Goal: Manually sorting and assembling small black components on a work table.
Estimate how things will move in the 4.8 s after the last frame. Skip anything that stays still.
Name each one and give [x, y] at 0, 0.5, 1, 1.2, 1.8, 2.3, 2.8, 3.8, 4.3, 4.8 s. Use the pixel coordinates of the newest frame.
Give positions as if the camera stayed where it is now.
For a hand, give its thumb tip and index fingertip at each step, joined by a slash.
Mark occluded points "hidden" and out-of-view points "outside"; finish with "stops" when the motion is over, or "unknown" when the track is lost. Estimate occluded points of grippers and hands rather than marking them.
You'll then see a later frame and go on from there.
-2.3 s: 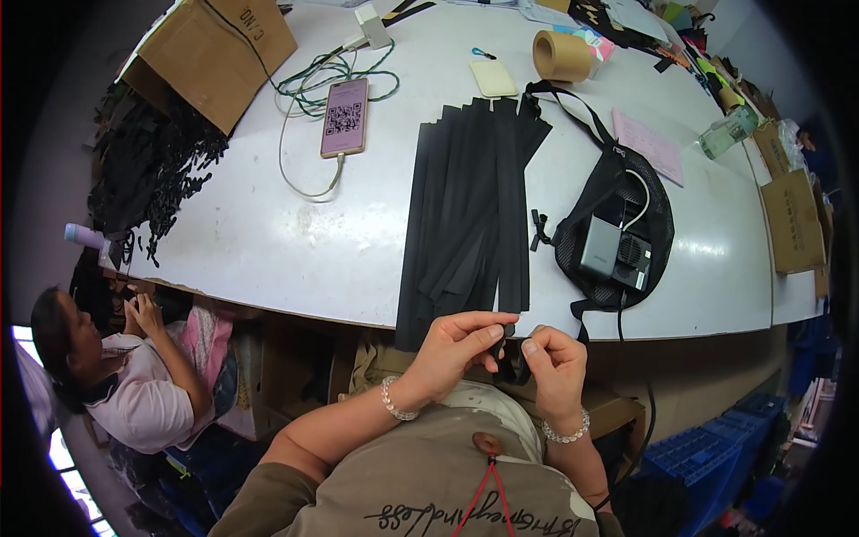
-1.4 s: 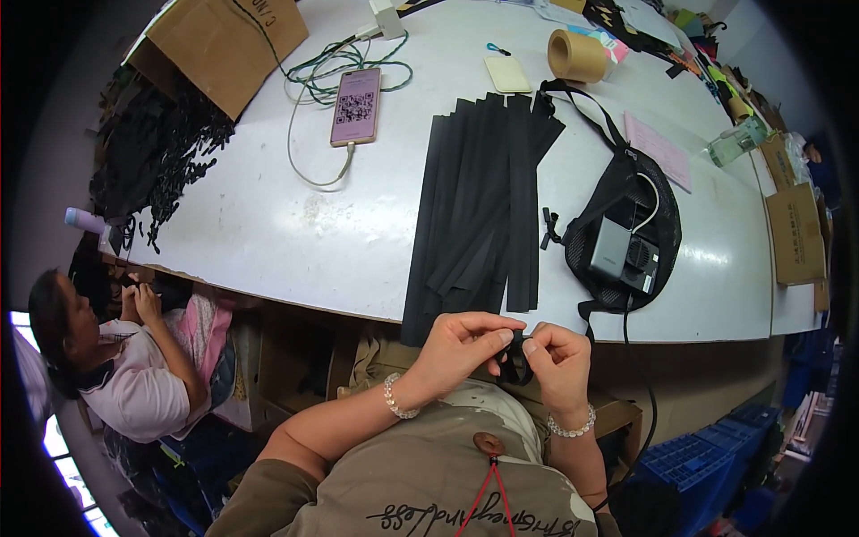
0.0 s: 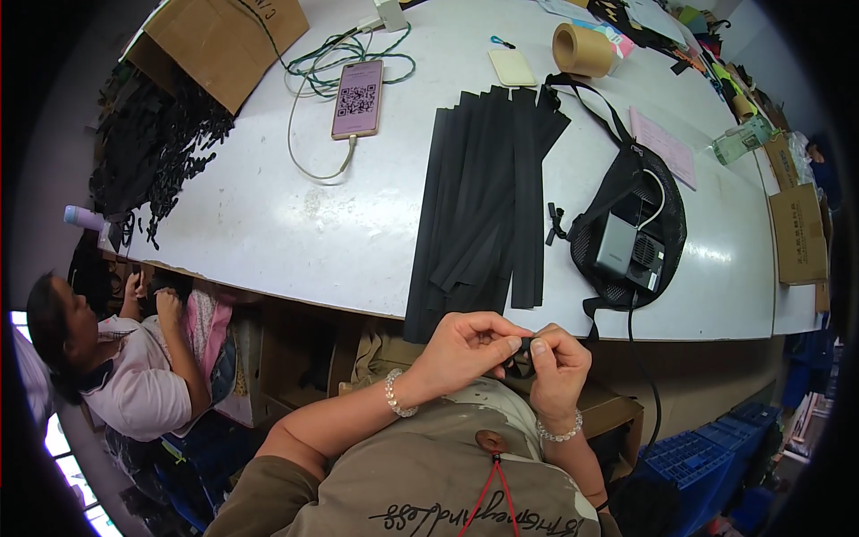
left hand: [517, 343]/[529, 338] [520, 350]/[534, 330] [518, 349]/[531, 332] [516, 355]/[529, 342] [520, 360]/[532, 349] [513, 358]/[514, 350] [508, 342]/[510, 340] stops

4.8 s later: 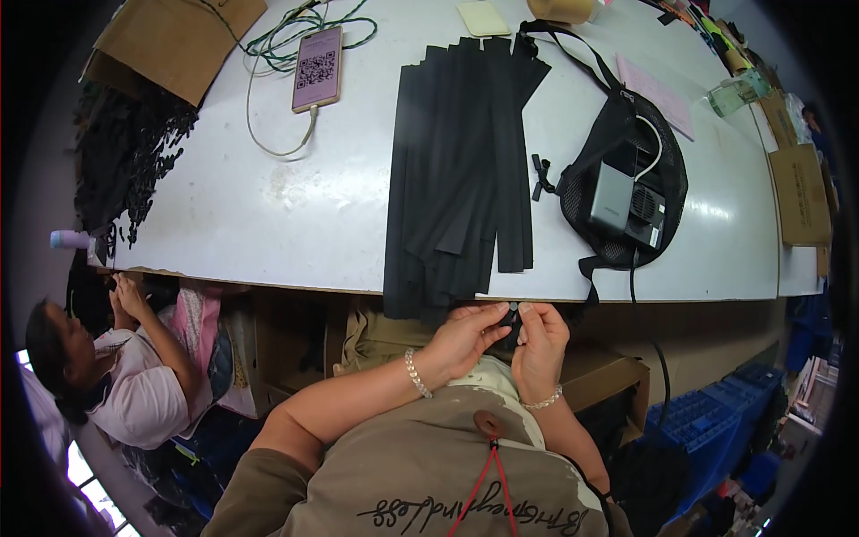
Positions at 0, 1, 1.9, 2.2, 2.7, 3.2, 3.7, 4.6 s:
black zipper strip with slider: [511, 325] [525, 329] [516, 300] [499, 259] [493, 246] stops
left hand: [501, 306]/[508, 309] [511, 335]/[514, 326] [509, 306]/[512, 287] [487, 257]/[489, 237] [480, 245]/[482, 226] [483, 245]/[483, 227] [484, 243]/[487, 224] [485, 246]/[494, 234]
right hand: [527, 307]/[526, 310] [535, 336]/[537, 327] [526, 309]/[529, 299] [503, 275]/[507, 260] [498, 260]/[502, 245] [496, 256]/[501, 227] [490, 256]/[494, 226] [492, 257]/[499, 257]

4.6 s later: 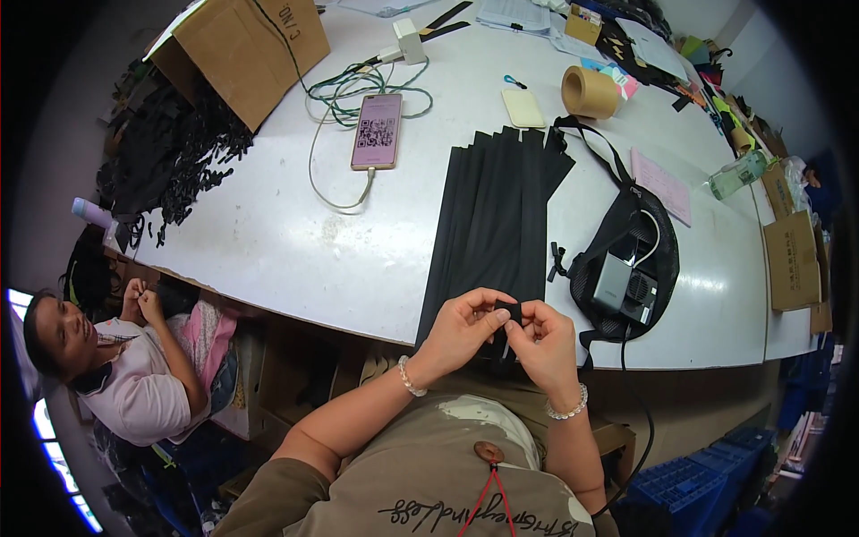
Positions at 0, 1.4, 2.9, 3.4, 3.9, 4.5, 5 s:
black zipper strip with slider: [509, 317] [478, 291] [511, 336] [514, 340] [505, 337] [517, 334] [517, 333]
left hand: [507, 315]/[515, 306] [466, 253]/[475, 244] [515, 333]/[520, 314] [501, 337]/[510, 327] [502, 321]/[512, 310] [506, 325]/[520, 316] [506, 327]/[520, 318]
right hand: [511, 324]/[517, 325] [507, 322]/[501, 310] [533, 324]/[530, 309] [530, 348]/[525, 337] [548, 341]/[530, 337] [527, 338]/[529, 357] [524, 340]/[533, 356]

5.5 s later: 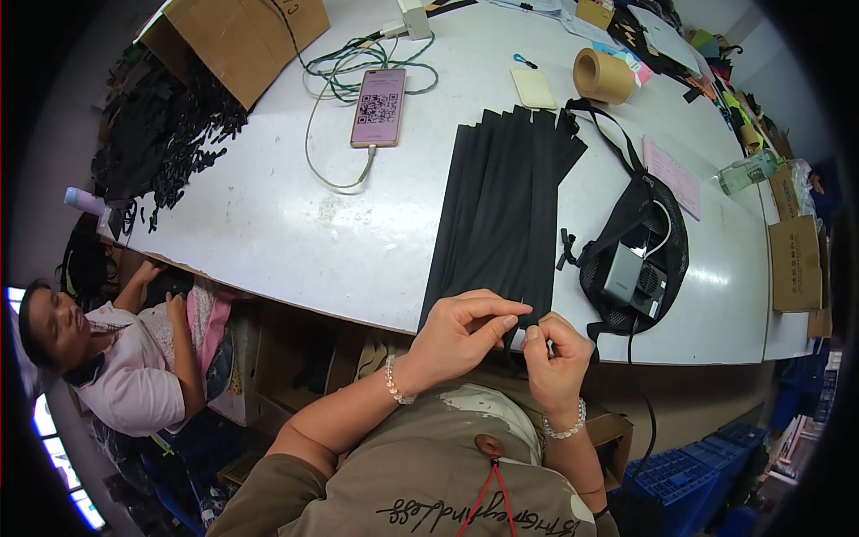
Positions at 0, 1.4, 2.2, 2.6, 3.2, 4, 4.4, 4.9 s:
black zipper strip with slider: [525, 326] [523, 326] [523, 329] [527, 333] [526, 327] [532, 330] [534, 369] [524, 375]
left hand: [513, 321]/[528, 311] [513, 328]/[526, 309] [518, 331]/[519, 309] [517, 335]/[518, 326] [518, 326]/[518, 318] [519, 327]/[522, 322] [525, 369]/[529, 361] [516, 365]/[519, 367]
right hand: [531, 330]/[538, 347] [529, 331]/[526, 343] [531, 331]/[530, 316] [539, 330]/[536, 316] [532, 331]/[531, 315] [537, 337]/[542, 325] [545, 372]/[547, 367] [535, 368]/[534, 368]

